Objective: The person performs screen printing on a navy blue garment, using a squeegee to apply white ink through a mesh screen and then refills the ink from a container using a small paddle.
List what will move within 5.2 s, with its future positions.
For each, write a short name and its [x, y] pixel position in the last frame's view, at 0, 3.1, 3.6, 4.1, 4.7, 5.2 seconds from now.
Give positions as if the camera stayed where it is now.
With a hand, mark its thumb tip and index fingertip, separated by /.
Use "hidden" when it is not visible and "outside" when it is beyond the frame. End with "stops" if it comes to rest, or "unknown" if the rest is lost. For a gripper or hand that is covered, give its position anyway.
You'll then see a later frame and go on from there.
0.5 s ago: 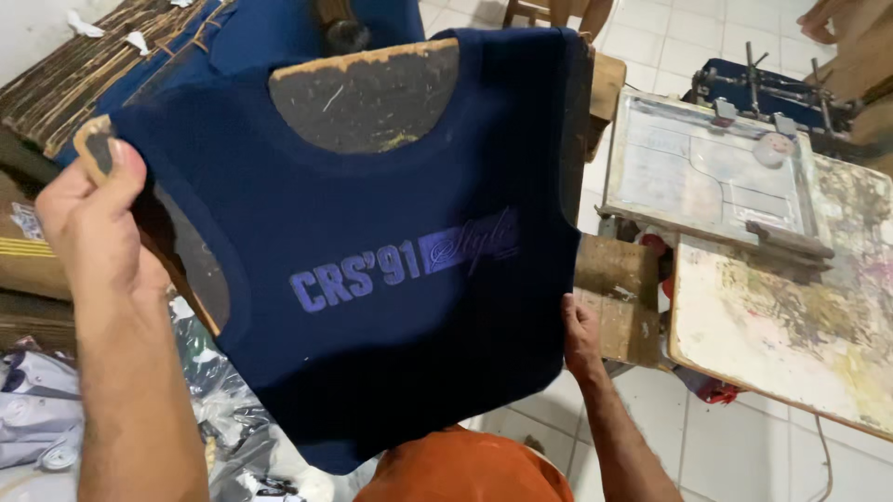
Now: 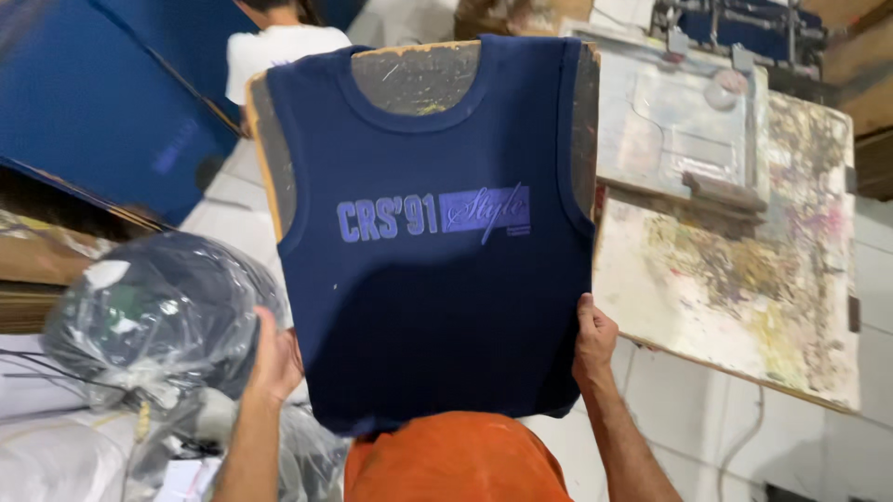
navy sleeveless shirt on a board: [433, 244] [696, 178] [706, 190] [747, 165] [747, 165] [740, 220]
wooden-framed mesh printing screen: [677, 119] hidden hidden [712, 55] [646, 109] [611, 136]
wooden squeegee with red blade: [723, 194] hidden hidden [864, 40] [733, 179] [713, 204]
left hand: [254, 304]/[323, 321] [601, 179]/[589, 183] [608, 183]/[595, 192] [681, 30]/[629, 47] [588, 160]/[587, 166] [587, 190]/[583, 193]

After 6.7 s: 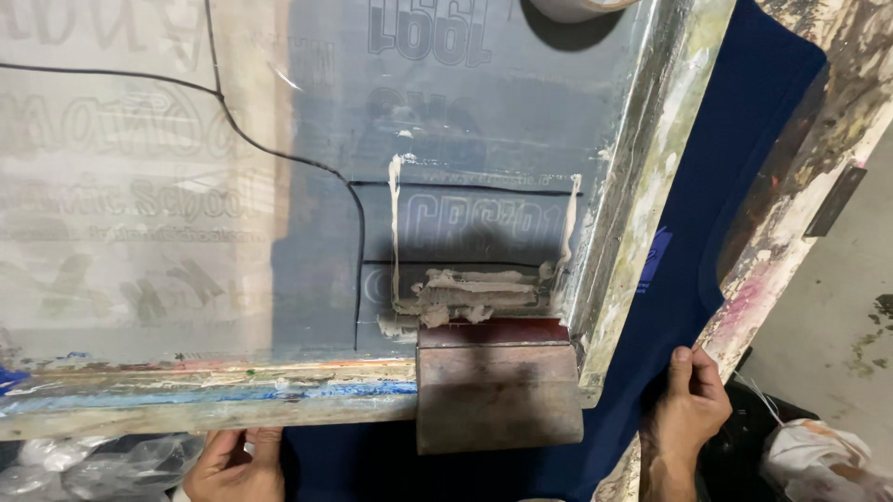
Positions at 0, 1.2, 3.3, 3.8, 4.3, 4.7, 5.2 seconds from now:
navy sleeveless shirt on a board: [642, 335] [635, 343] hidden hidden hidden [631, 314] [621, 321]
wooden-framed mesh printing screen: [293, 139] [298, 144] [290, 113] [292, 120] [280, 116] [269, 113] [236, 115]
left hand: [273, 414]/[271, 438] [279, 409]/[267, 416] [278, 408]/[274, 415] [284, 415]/[277, 434] [281, 417]/[274, 435] [271, 417]/[257, 413] [263, 421]/[251, 427]

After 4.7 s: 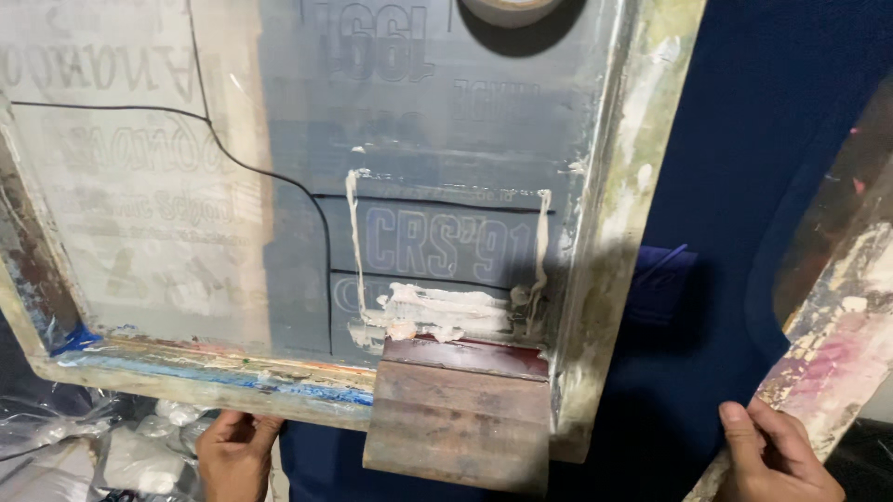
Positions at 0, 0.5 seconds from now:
wooden-framed mesh printing screen: [307, 139] [282, 141]

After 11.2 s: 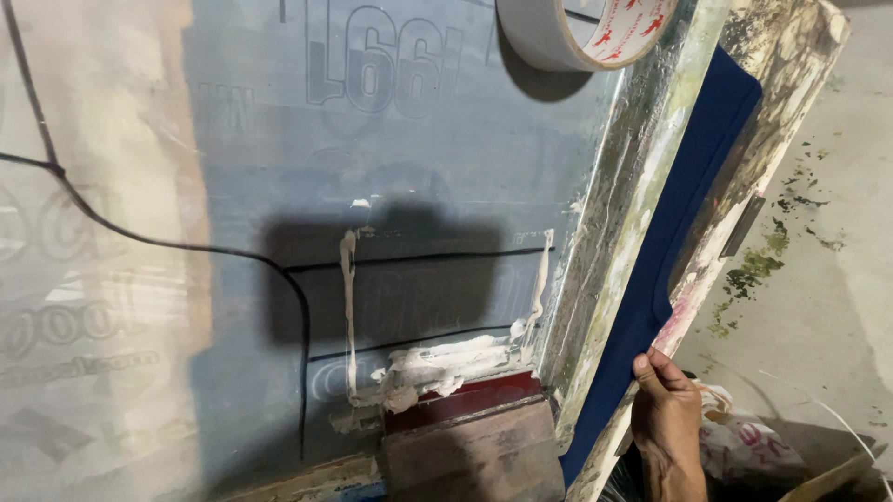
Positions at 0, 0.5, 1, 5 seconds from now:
navy sleeveless shirt on a board: [635, 321] [628, 322] [578, 368] hidden
wooden-framed mesh printing screen: hidden hidden [195, 151] [166, 183]

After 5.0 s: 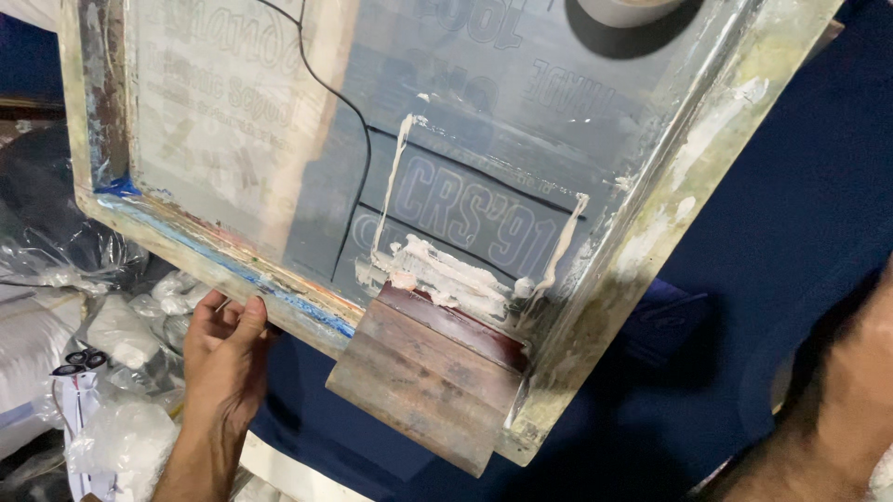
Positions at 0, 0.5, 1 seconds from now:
left hand: [255, 303]/[222, 293] [262, 301]/[241, 287] [268, 295]/[241, 298]

